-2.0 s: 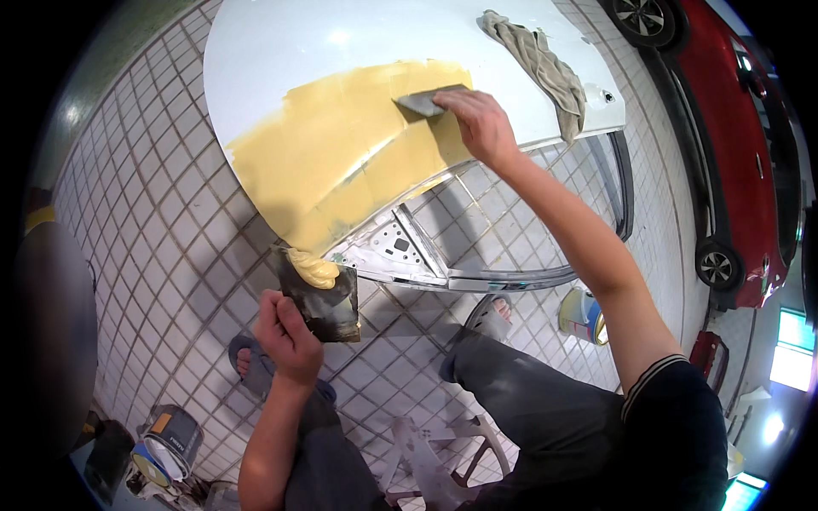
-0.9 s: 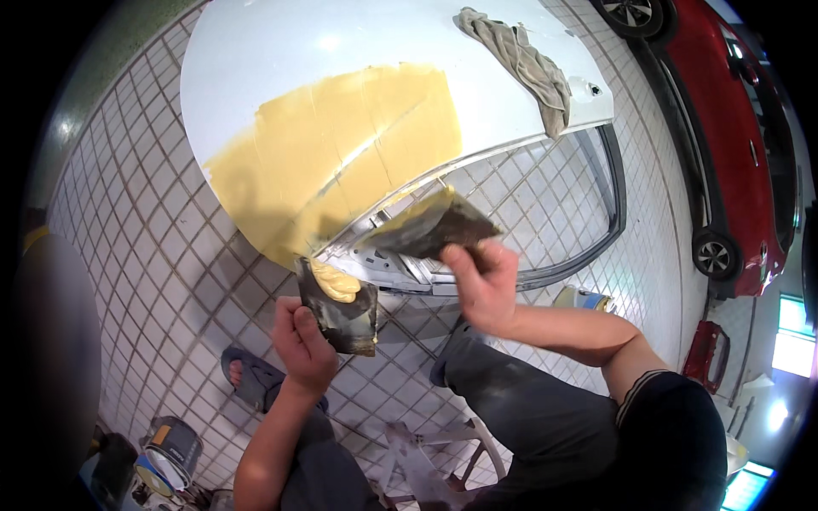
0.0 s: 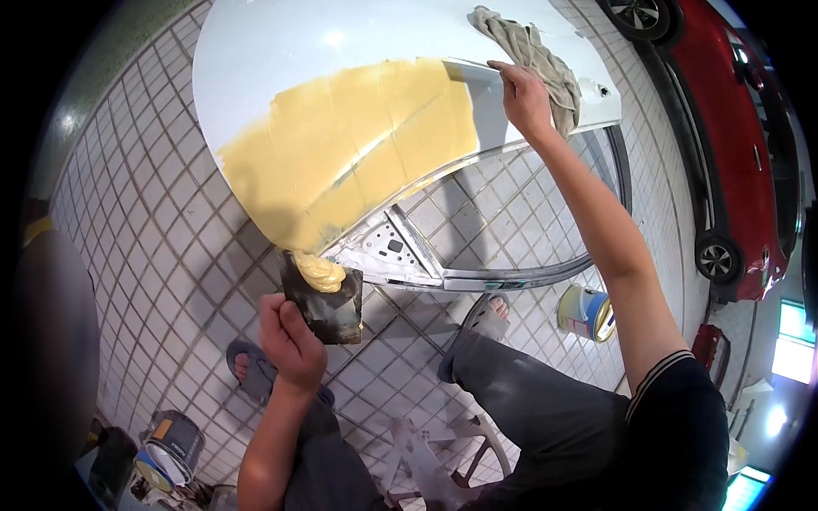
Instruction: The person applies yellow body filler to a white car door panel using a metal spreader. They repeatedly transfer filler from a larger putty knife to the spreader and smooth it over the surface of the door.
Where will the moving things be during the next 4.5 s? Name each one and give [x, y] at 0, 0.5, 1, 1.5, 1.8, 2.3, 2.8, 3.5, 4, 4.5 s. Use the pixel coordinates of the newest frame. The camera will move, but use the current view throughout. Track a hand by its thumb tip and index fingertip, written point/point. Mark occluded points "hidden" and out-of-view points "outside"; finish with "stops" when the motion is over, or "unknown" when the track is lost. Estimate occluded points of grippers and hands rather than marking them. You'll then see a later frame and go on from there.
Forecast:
metal putty knife with yellow filler: [323, 299] [318, 297] [348, 300] [359, 306] [338, 309] [211, 329] [206, 344] [197, 353] [147, 389] hidden
flat rectangular metal spreader: [476, 66] [481, 130] [469, 196] [399, 286] [384, 288] [322, 287] [324, 272] [260, 219] [247, 229] [520, 456]
left hand: [288, 301]/[296, 308] [282, 302]/[293, 308] [311, 302]/[317, 304] [326, 303]/[327, 306] [297, 311]/[299, 313] [187, 345]/[205, 345] [183, 360]/[202, 360] [177, 369]/[194, 369] [138, 410]/[154, 397] unknown
right hand: [507, 76]/[493, 64] [502, 144]/[490, 130] [483, 218]/[476, 210] [422, 314]/[414, 304] [402, 309]/[384, 291] [347, 302]/[348, 288] [334, 292]/[341, 277] [268, 231]/[281, 222] [257, 232]/[268, 212] [559, 461]/[560, 419]

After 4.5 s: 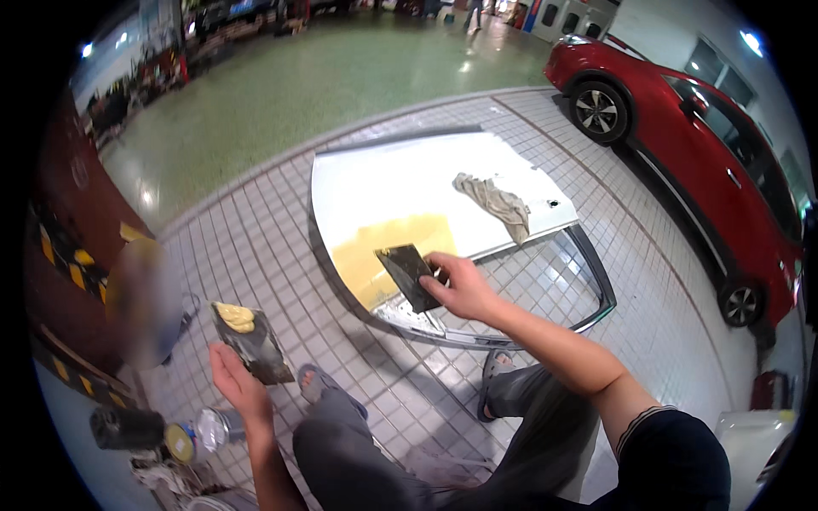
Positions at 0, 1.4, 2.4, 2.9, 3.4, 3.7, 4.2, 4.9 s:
metal putty knife with yellow filler: [254, 342] [354, 288] [312, 288] [358, 300] [489, 267] [581, 266] [638, 300] [666, 346]
flat rectangular metal spreader: [410, 276] [414, 320] [403, 386] [424, 379] [486, 358] [515, 347] [599, 375] [675, 371]
left hand: [222, 349]/[238, 356] [328, 288]/[330, 289] [284, 290]/[293, 286] [343, 298]/[343, 293] [491, 257]/[477, 251] [585, 253]/[577, 252] [635, 287]/[632, 290] [666, 333]/[663, 340]
right hand: [423, 282]/[425, 275] [436, 332]/[426, 318] [420, 385]/[411, 380] [443, 398]/[430, 389] [496, 364]/[491, 356] [522, 358]/[518, 341] [597, 386]/[598, 382] [675, 378]/[676, 373]

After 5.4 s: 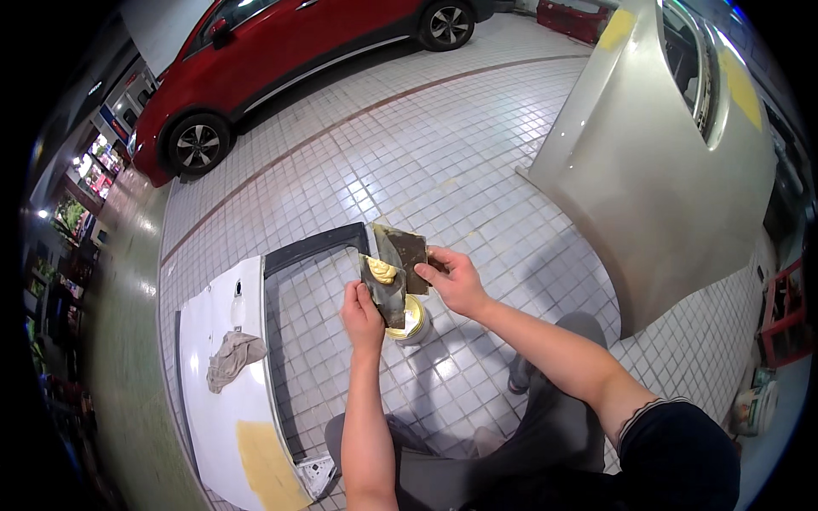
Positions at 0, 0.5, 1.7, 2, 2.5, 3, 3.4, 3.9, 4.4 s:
metal putty knife with yellow filler: [385, 289] [379, 294] [368, 288] [374, 289] [366, 299] [352, 290] [343, 292] [332, 292] [357, 291]
flat rectangular metal spreader: [404, 257] [398, 275] [417, 316] [421, 321] [407, 321] [406, 275] [387, 307] [399, 283] [404, 290]
left hand: [361, 285]/[368, 284] [358, 292]/[363, 291] [352, 295]/[365, 300] [356, 292]/[365, 294] [347, 307]/[353, 303] [336, 298]/[344, 297] [329, 302]/[333, 299] [315, 306]/[319, 300] [355, 310]/[352, 300]
right hand: [418, 268]/[410, 255] [418, 280]/[408, 270] [401, 321]/[405, 330] [403, 322]/[408, 331] [406, 306]/[404, 310] [406, 298]/[409, 281] [401, 328]/[398, 316] [407, 293]/[406, 281] [412, 298]/[411, 289]

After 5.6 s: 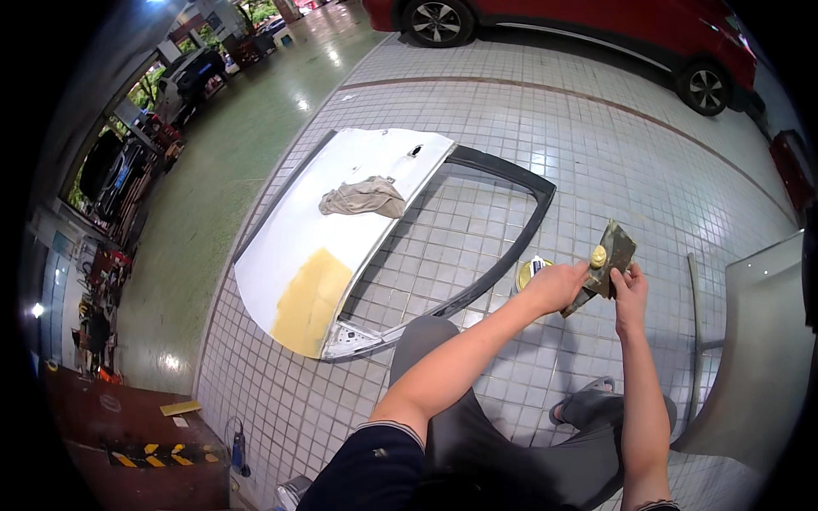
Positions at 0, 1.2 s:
metal putty knife with yellow filler: [582, 289] [595, 271]
flat rectangular metal spreader: [612, 255] [646, 255]
left hand: [585, 277]/[580, 272] [581, 257]/[582, 258]
right hand: [613, 270]/[615, 260] [637, 269]/[642, 258]

